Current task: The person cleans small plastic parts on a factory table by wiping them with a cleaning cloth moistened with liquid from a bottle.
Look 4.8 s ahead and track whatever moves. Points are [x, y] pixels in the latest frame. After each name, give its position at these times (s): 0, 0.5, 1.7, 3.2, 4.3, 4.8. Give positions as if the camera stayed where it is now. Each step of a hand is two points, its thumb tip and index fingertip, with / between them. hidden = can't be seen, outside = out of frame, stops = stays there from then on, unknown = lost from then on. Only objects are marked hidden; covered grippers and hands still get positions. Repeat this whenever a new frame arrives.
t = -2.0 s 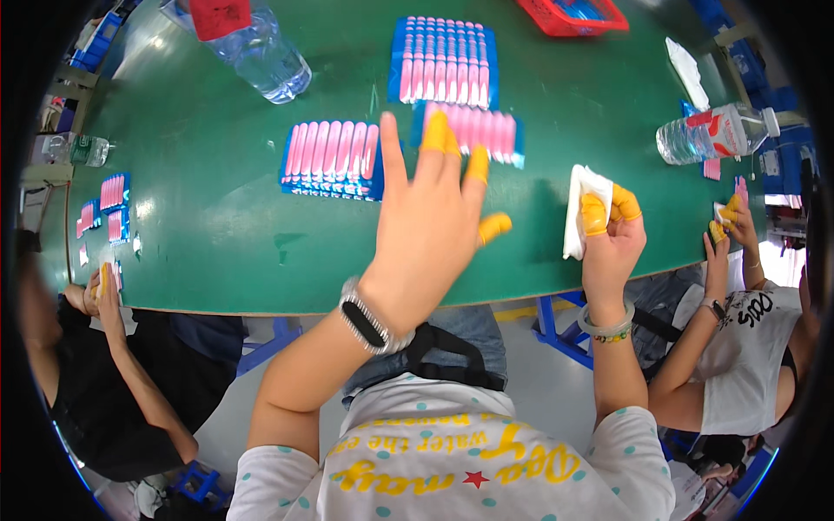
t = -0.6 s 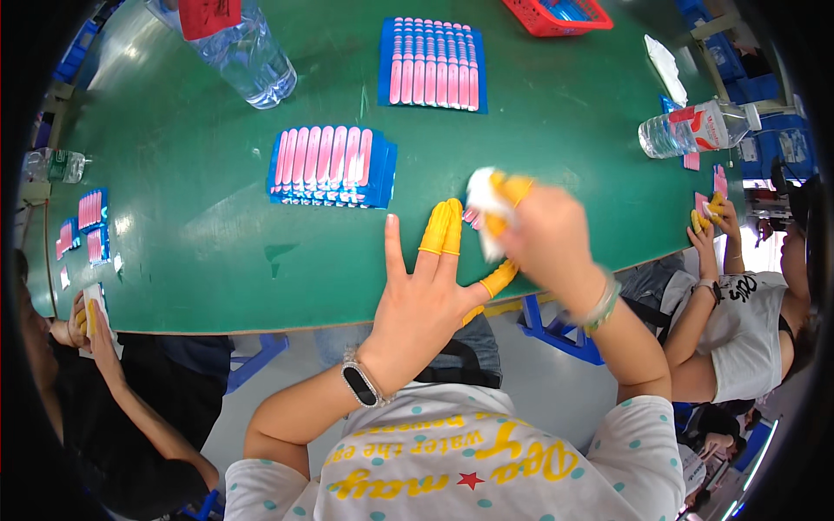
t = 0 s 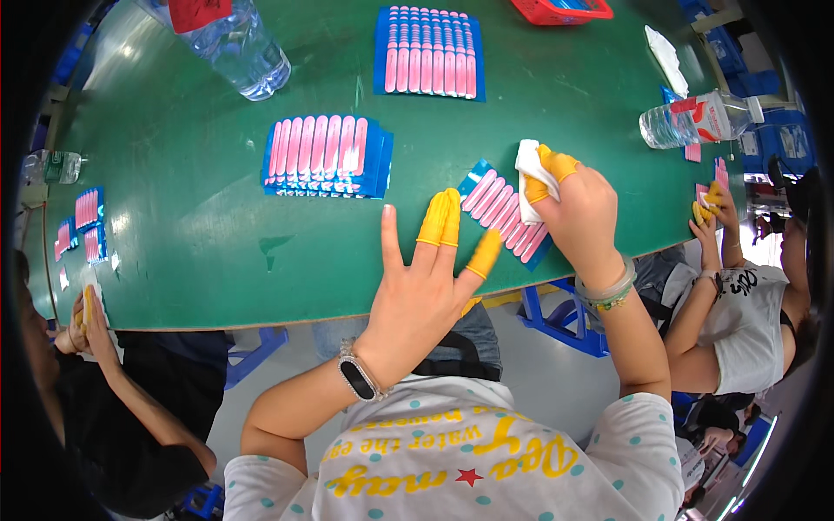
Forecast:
white cleaning cloth: [532, 178] [519, 238] [551, 207] [493, 160] [496, 218] [523, 239]
blue sheet of pink plastic strips: [506, 215] [498, 204] [325, 141] [319, 137] stops
blue sheet of pink plastic strips: [430, 72] [430, 72] [430, 72] [502, 214] [484, 192] [499, 199]
left hand: [470, 291]/[497, 245] [464, 290]/[489, 236] [380, 239]/[336, 176] [480, 297]/[511, 252] [470, 286]/[483, 223] [473, 287]/[500, 236]
right hand: [530, 194]/[538, 164] [530, 238]/[540, 220] [555, 206]/[565, 191] [495, 188]/[511, 174] [515, 223]/[526, 198] [527, 248]/[544, 233]

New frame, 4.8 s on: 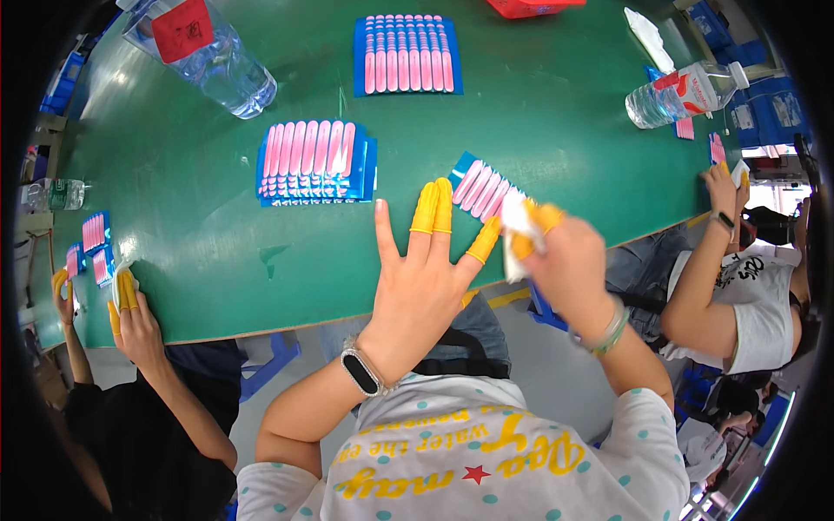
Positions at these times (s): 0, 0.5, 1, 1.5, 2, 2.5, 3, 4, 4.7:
white cleaning cloth: [516, 231] [538, 235] [534, 231] [541, 182] [524, 183] [482, 164] [466, 186] [528, 199] [547, 215]
blue sheet of pink plastic strips: [487, 193] [495, 201] [349, 140] [299, 152] stops
blue sheet of pink plastic strips: [408, 72] [408, 72] [408, 72] [408, 72] [486, 203] [486, 208] [457, 203] [489, 197] [489, 199]
left hand: [471, 282]/[491, 229] [468, 286]/[493, 222] [406, 244]/[363, 177] [447, 173]/[410, 111] [492, 297]/[495, 236] [474, 283]/[498, 243] [468, 283]/[499, 244] [459, 288]/[479, 221] [466, 283]/[494, 226]
right hand: [521, 239]/[535, 222] [534, 244]/[553, 226] [534, 225]/[540, 206] [545, 169]/[548, 153] [529, 176]/[526, 145] [484, 183]/[488, 157] [472, 194]/[476, 169] [517, 221]/[529, 204] [538, 230]/[553, 203]

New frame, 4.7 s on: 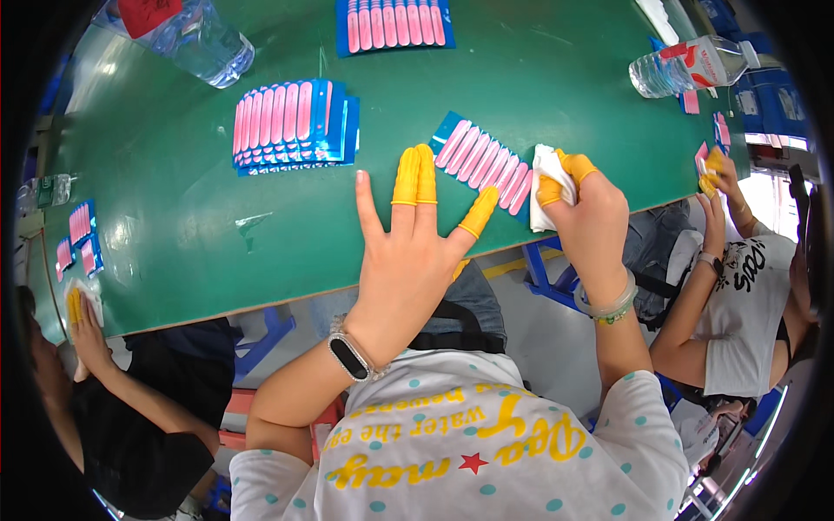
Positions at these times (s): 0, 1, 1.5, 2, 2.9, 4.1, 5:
white cleaning cloth: [547, 184] [546, 134] [546, 137] [539, 138] [534, 136] [492, 158] [403, 204]
blue sheet of pink plastic strips: [485, 164] [284, 116] [296, 111] stops
blue sheet of pink plastic strips: [396, 27] [396, 27] [396, 27] [396, 27] [407, 49] [440, 205] [435, 205]
stack of blue sheets with pink strips: [395, 16] [395, 16] [395, 16] [395, 16] [398, 20] [459, 70] [459, 70]
left hand: [459, 254]/[489, 193] [336, 200]/[282, 137] [444, 126]/[425, 57] [310, 195]/[283, 138] [463, 26]/outside [436, 288]/[443, 231] [411, 277]/[447, 240]
right hand: [537, 199]/[554, 171] [539, 128]/[540, 110] [552, 126]/[553, 108] [543, 129]/[546, 106] [540, 124]/[543, 107] [497, 145]/[504, 112] [425, 203]/[423, 171]

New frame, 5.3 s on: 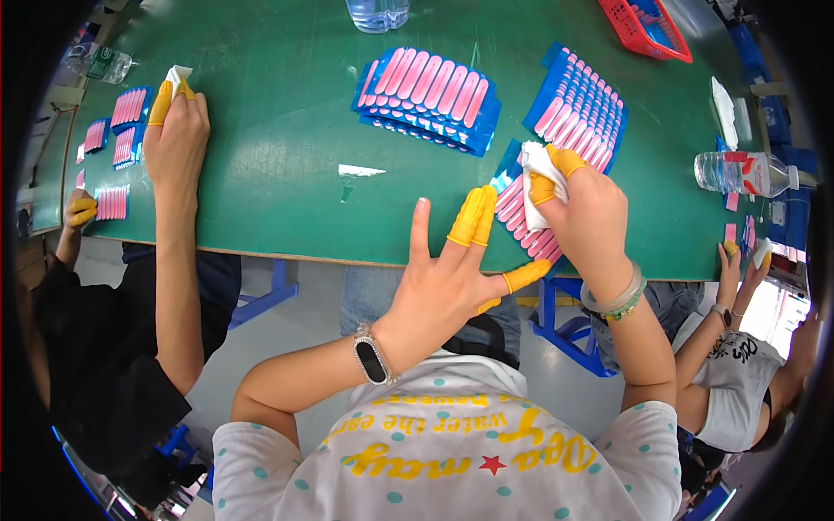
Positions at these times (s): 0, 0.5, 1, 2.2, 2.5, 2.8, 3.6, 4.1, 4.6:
white cleaning cloth: [537, 180] [503, 212] [539, 230] [557, 271] [564, 280] [584, 253] [590, 238] stops
blue sheet of pink plastic strips: [526, 219] [523, 210] [519, 202] [532, 212] [531, 218] [433, 77] [421, 103] stops
left hand: [492, 282]/[538, 261] [491, 276]/[529, 258] [485, 285]/[514, 234] [490, 281]/[529, 238] [500, 308]/[518, 236] [455, 192]/[435, 104] [402, 141]/[464, 45] [404, 156]/[480, 57] [455, 193]/[509, 109]
right hand: [537, 187]/[550, 157] [522, 228]/[533, 197] [551, 232]/[565, 206] [551, 280]/[573, 251] [557, 281]/[568, 257] [581, 251]/[592, 231] [590, 240]/[603, 218] stops

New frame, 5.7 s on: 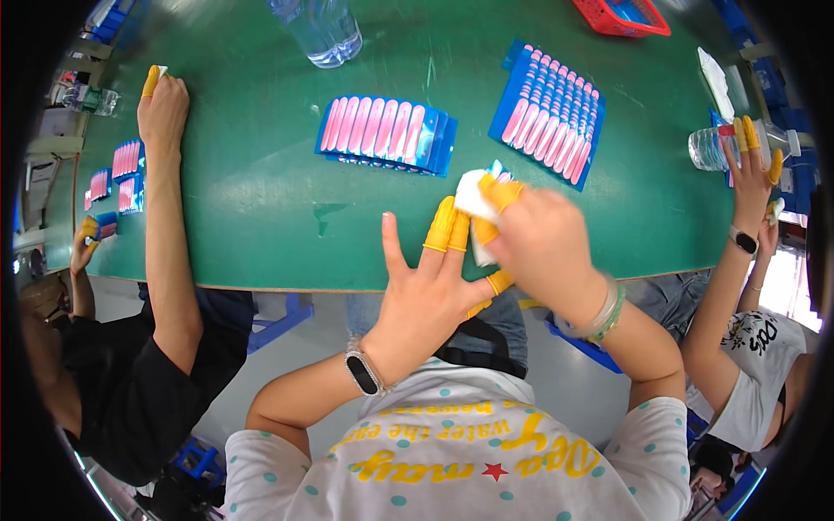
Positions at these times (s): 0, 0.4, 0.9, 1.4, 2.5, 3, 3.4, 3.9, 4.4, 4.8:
white cleaning cloth: [474, 204] [495, 189] [489, 206] [529, 183] [512, 180] [526, 189] [510, 211] [548, 188] [541, 224] [562, 229]
blue sheet of pink plastic strips: [499, 177] [488, 207] [504, 212] [521, 216] [511, 217] [511, 212] [493, 201] [518, 215] [508, 204] [514, 214]
left hand: [481, 296]/[518, 263] [486, 279]/[516, 258] [478, 275]/[517, 255] [488, 274]/[504, 261] [477, 276]/[519, 258] [475, 277]/[524, 261] [479, 281]/[518, 261] [477, 282]/[521, 255] [467, 283]/[498, 233] [471, 287]/[507, 241]
right hand: [500, 209]/[509, 181] [507, 211]/[505, 169] [505, 214]/[504, 177] [532, 206]/[529, 169] [515, 205]/[522, 180] [522, 209]/[531, 187] [514, 223]/[522, 192] [548, 191]/[561, 170] [544, 233]/[562, 210] [556, 238]/[575, 215]

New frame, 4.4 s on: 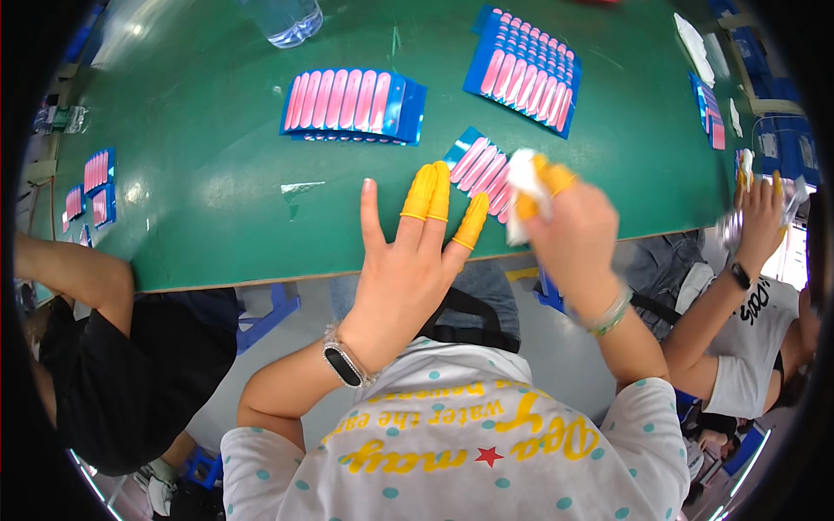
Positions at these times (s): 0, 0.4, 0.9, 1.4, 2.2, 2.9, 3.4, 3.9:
white cleaning cloth: [521, 190] [544, 195] [551, 204] [555, 212] [561, 201] [593, 184] [501, 159] [477, 147]
blue sheet of pink plastic strips: [485, 172] [492, 182] [494, 186] [498, 185] [332, 102] stops
blue sheet of pink plastic strips: [525, 89] [525, 89] [525, 89] [525, 89] [525, 89] [527, 115] [489, 178] [474, 180]
left hand: [448, 257]/[477, 203] [453, 261]/[487, 210] [449, 262]/[496, 221] [446, 259]/[497, 221] [375, 187]/[340, 127] [525, 211]/[519, 141] [481, 268]/[519, 224] [467, 256]/[511, 224]
right hand: [526, 200]/[543, 175] [539, 205]/[557, 180] [549, 214]/[569, 185] [552, 224]/[570, 195] [568, 192]/[570, 166] [604, 178]/[612, 157] [521, 166]/[514, 128] [479, 171]/[483, 139]

